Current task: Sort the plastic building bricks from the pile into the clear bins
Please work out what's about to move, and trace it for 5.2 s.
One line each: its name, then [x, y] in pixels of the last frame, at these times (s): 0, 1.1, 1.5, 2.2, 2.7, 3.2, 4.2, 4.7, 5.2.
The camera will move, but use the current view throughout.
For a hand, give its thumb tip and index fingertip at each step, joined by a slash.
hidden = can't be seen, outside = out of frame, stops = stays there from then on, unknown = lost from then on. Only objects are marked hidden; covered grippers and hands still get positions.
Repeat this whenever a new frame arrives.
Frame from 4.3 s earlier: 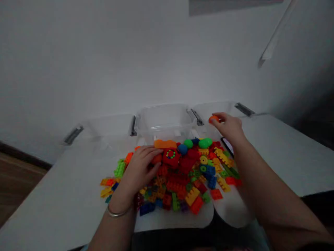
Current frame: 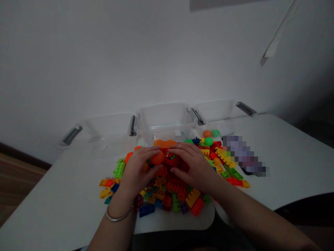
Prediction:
orange plastic egg: [158, 158] [178, 151] [224, 112] [217, 134] stops
blue plastic egg: [183, 149] [183, 149] [183, 149] [183, 149] [183, 149] [183, 149] [226, 110] [215, 121] [216, 132]
left hand: [160, 163]/[159, 152] [160, 164]/[163, 155] [149, 154]/[150, 145] [150, 155]/[151, 152] [152, 155]/[155, 152] [153, 155]/[156, 151] [154, 157]/[157, 152] stops
right hand: [172, 168]/[167, 152] [180, 157]/[181, 144] [222, 113]/[226, 104] [220, 119]/[219, 115] [192, 143]/[186, 137] [186, 154]/[178, 145] [222, 114]/[231, 101] [216, 118]/[216, 118] [220, 117]/[218, 113]

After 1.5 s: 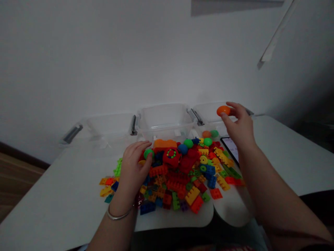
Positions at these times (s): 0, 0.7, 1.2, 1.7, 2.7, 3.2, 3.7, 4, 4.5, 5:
orange plastic egg: [223, 111] [217, 132] stops
blue plastic egg: [183, 149] [183, 149] [183, 149] [183, 148] [225, 110] [215, 121] [216, 130] stops
left hand: [150, 153]/[152, 144] [151, 153]/[152, 150] [153, 153]/[156, 150] [154, 153]/[157, 150] [155, 155]/[158, 151] stops
right hand: [221, 114]/[225, 105] [219, 119]/[218, 116] [192, 142]/[187, 136] [186, 153]/[178, 144] [221, 115]/[230, 102] [215, 119]/[215, 119] [219, 117]/[217, 114] [204, 131]/[203, 123] [187, 144]/[187, 138] [189, 142]/[188, 135]

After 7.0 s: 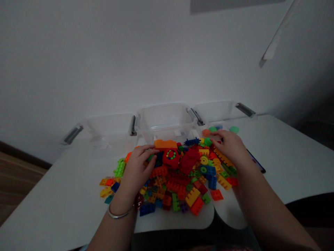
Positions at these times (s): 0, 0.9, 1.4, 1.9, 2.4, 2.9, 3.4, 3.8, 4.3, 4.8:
green plastic egg: [208, 142] [207, 141] [210, 135] [228, 119] [215, 121] [214, 133] stops
round red toy with green dial: [171, 158] [171, 158] [171, 158] [171, 158] [171, 158] [171, 158] [171, 158] [171, 157] [173, 156] [199, 136]
left hand: [155, 156]/[158, 152] [154, 156]/[158, 152] [154, 156]/[158, 152] [153, 156]/[158, 152] [153, 156]/[158, 153] [154, 156]/[158, 152] [153, 155]/[155, 149] [151, 154]/[153, 148] [152, 155]/[152, 148] [151, 155]/[150, 148]
right hand: [212, 138]/[211, 134] [207, 143]/[209, 138] [209, 139]/[212, 132] [224, 124]/[229, 114] [218, 120]/[215, 116] [221, 119]/[222, 112] [181, 156]/[177, 142] [173, 168]/[171, 148] [177, 164]/[174, 147] unknown

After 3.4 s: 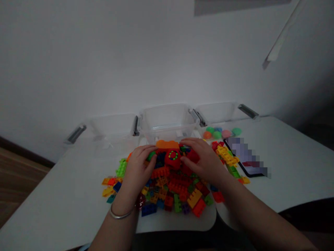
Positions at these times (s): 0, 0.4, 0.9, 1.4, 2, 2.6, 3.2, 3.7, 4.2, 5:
green plastic egg: [152, 155] [151, 155] [153, 157] [152, 157] [152, 158] [153, 155] [159, 154] [168, 160] [173, 157] [230, 114]
round red toy with green dial: [173, 158] [174, 158] [176, 156] [202, 137] [227, 119] [221, 125] stops
left hand: [155, 155]/[158, 149] [154, 154]/[155, 148] [154, 155]/[155, 148] [153, 155]/[152, 148] [154, 156]/[153, 149] [156, 154]/[154, 148] [160, 158]/[160, 147] [166, 166]/[171, 158] [164, 164]/[167, 155] [149, 153]/[151, 144]
right hand: [184, 156]/[180, 143] [176, 169]/[174, 149] [179, 165]/[176, 147] unknown

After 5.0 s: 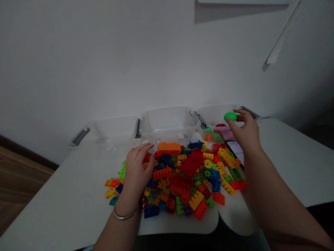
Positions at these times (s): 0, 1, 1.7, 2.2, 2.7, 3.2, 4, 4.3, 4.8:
green plastic egg: [230, 116] [209, 137] stops
large orange curved brick: [169, 148] [169, 148] [169, 148] [170, 148] [171, 144] [189, 113] [180, 130] [174, 127] [174, 127]
left hand: [152, 155]/[153, 146] [153, 155]/[155, 147] [158, 156]/[159, 149] [159, 156]/[160, 148] [155, 158]/[158, 146] [153, 156]/[157, 150] [154, 156]/[158, 153] stops
right hand: [227, 119]/[233, 111] [226, 122]/[225, 118] [184, 152]/[179, 143] [182, 151]/[177, 142] [185, 148]/[180, 139] [199, 121]/[199, 114] [185, 123]/[182, 125] [192, 123]/[187, 119] [202, 142]/[201, 138]

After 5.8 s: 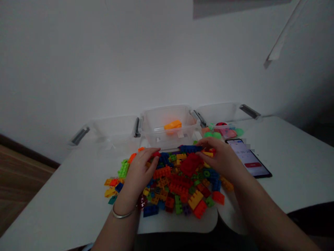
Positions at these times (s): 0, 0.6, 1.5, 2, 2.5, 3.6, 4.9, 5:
long dark blue toothed piece: [190, 149] [179, 164] [112, 130] [126, 138] [126, 148] stops
long orange toothed piece: [162, 172] [162, 172] [162, 172] [162, 172] [162, 172] [165, 173] [113, 127] [116, 130]
left hand: [157, 157]/[161, 151] [174, 167]/[176, 159] [109, 135]/[109, 133] [120, 134]/[123, 134] [124, 135]/[124, 135] [162, 182]/[165, 173] [112, 134]/[108, 126] [115, 135]/[113, 130]
right hand: [199, 152]/[196, 147] [191, 168]/[189, 171] [195, 161]/[192, 161] [195, 161]/[192, 161] [197, 162]/[193, 160] [213, 178]/[206, 172] [216, 180]/[208, 175] [216, 180]/[208, 175]

